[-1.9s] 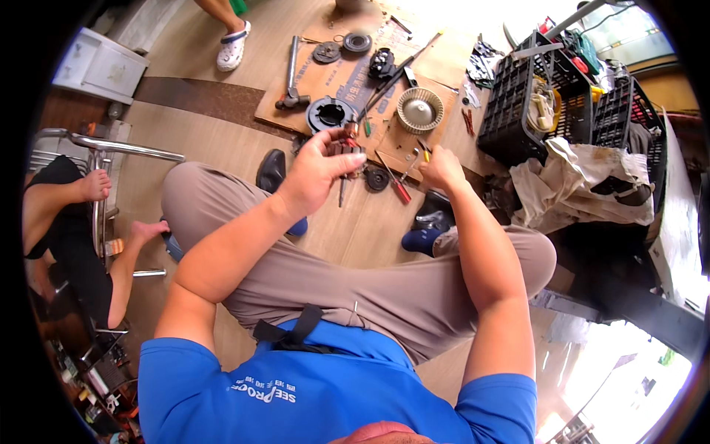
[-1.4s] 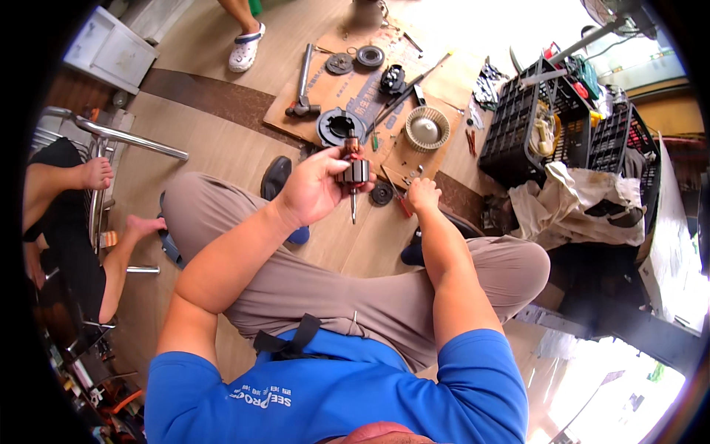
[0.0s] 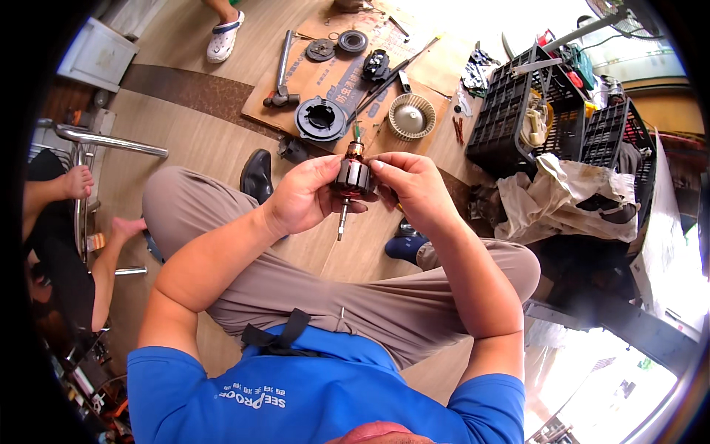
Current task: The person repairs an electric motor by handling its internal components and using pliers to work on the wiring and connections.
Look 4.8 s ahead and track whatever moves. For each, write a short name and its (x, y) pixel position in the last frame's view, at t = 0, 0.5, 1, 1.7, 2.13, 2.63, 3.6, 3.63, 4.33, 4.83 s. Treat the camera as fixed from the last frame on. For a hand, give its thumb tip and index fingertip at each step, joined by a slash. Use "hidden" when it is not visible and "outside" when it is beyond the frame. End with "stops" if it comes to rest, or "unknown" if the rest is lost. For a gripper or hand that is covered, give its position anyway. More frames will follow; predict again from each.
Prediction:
motor armature with copper windings: (354, 175) (358, 189) (358, 192) (355, 192) (355, 193) (352, 199) (334, 164) (334, 163) (341, 160) (346, 173)
left hand: (335, 157)/(365, 164) (344, 174)/(372, 173) (352, 201)/(369, 169) (349, 194)/(365, 174) (346, 184)/(364, 178) (351, 170)/(361, 197) (333, 150)/(339, 153) (332, 149)/(337, 152) (324, 161)/(335, 126) (329, 180)/(342, 131)
right hand: (373, 162)/(365, 168) (384, 181)/(377, 164) (385, 199)/(376, 171) (382, 190)/(375, 174) (381, 190)/(372, 173) (381, 196)/(371, 183) (375, 197)/(376, 190) (374, 198)/(375, 190) (360, 180)/(359, 185) (376, 168)/(373, 172)

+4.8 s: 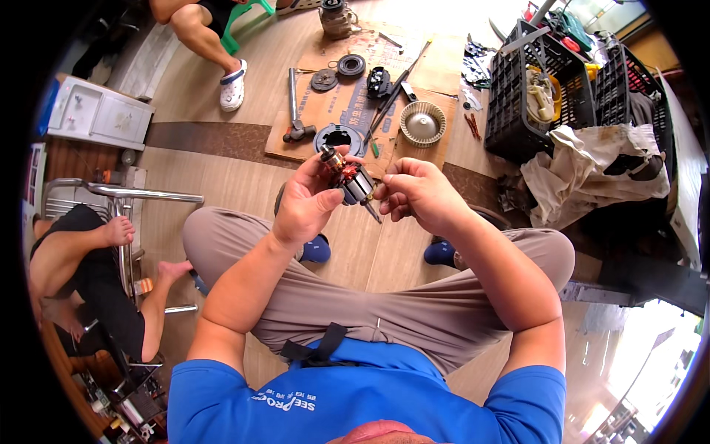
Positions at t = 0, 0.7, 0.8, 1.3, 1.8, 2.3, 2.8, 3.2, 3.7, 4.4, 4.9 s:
motor armature with copper windings: (354, 184) (346, 176) (336, 167) (286, 131) (297, 144) (330, 163) (341, 188) (334, 171) (282, 133) (336, 183) (334, 172)
left hand: (338, 193)/(344, 148) (355, 200)/(351, 160) (351, 189)/(343, 153) (263, 136)/(280, 121) (274, 153)/(281, 121) (318, 168)/(319, 133) (327, 196)/(341, 149) (341, 187)/(334, 150) (258, 134)/(277, 121) (315, 194)/(330, 145) (338, 192)/(335, 151)
right hand: (386, 176)/(384, 180) (413, 177)/(403, 194) (410, 201)/(403, 212) (420, 185)/(421, 183) (411, 194)/(409, 180) (391, 164)/(388, 146) (375, 174)/(368, 176) (413, 169)/(409, 165) (424, 179)/(424, 177) (368, 197)/(356, 172) (393, 173)/(388, 173)

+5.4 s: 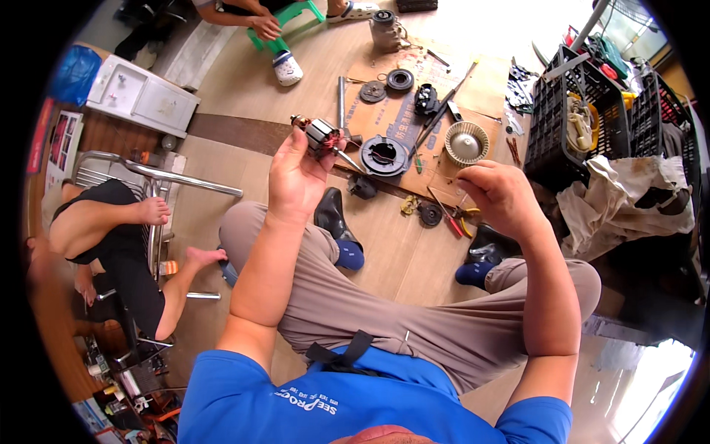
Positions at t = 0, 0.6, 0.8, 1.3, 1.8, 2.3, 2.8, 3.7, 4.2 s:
motor armature with copper windings: (322, 134) (339, 149) (367, 170) (383, 192) (332, 139) (283, 126) (373, 170) (353, 155) (282, 122)
left hand: (294, 131)/(314, 123) (319, 151)/(321, 127) (349, 165)/(358, 141) (382, 203)/(389, 165) (310, 136)/(325, 130) (264, 128)/(275, 120) (354, 163)/(365, 146) (342, 152)/(341, 136) (257, 129)/(274, 114)
right hand: (465, 186)/(466, 181) (442, 206)/(434, 164) (402, 190)/(391, 163) (424, 175)/(419, 180) (451, 194)/(453, 189) (478, 183)/(474, 158) (407, 181)/(399, 166) (439, 206)/(440, 205) (466, 189)/(462, 169)

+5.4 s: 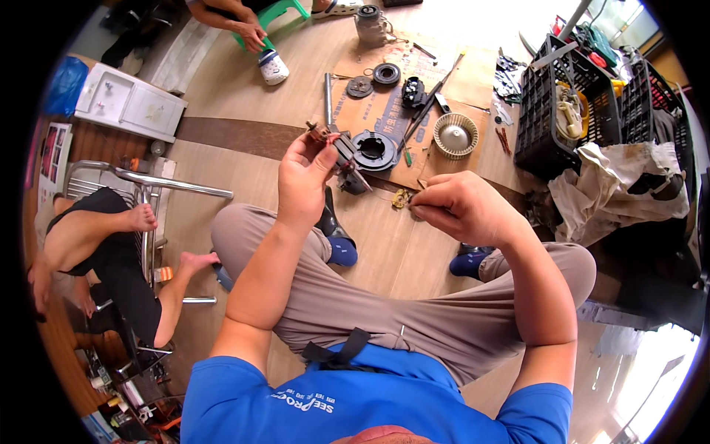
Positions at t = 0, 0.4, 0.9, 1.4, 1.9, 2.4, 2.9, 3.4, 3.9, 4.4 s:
motor armature with copper windings: (339, 151) (284, 128) (367, 182) (357, 164) (330, 132) (341, 142) (370, 159) (375, 185) (368, 193) (328, 144)
left hand: (331, 148)/(330, 132) (256, 129)/(281, 117) (353, 180)/(357, 148) (338, 157)/(355, 141) (311, 125)/(327, 125) (327, 134)/(336, 129) (356, 160)/(364, 138) (359, 195)/(377, 149) (362, 209)/(376, 162) (317, 136)/(322, 124)
right hand: (423, 208)/(422, 205) (456, 183)/(459, 179) (389, 206)/(391, 193) (385, 197)/(376, 195) (423, 184)/(412, 173) (448, 162)/(431, 147) (420, 171)/(403, 154) (394, 190)/(385, 195) (417, 175)/(411, 182) (434, 212)/(430, 208)

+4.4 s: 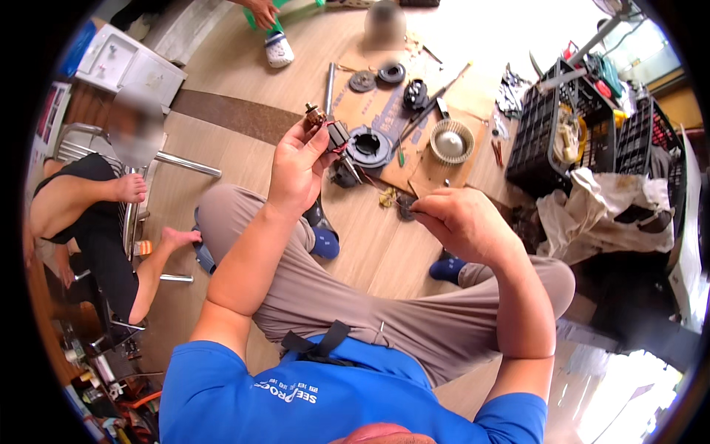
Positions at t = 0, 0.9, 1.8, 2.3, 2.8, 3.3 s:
motor armature with copper windings: (333, 135) (308, 116) (357, 153) (370, 160) (372, 175) (374, 180)
left hand: (323, 126)/(329, 115) (290, 114)/(297, 100) (340, 141)/(352, 129) (353, 154)/(370, 134) (359, 180)/(376, 141) (368, 194)/(381, 160)
right hand: (429, 217)/(425, 212) (438, 222)/(438, 180) (384, 169)/(383, 157) (382, 172)/(372, 178) (395, 175)/(395, 170) (422, 172)/(417, 164)

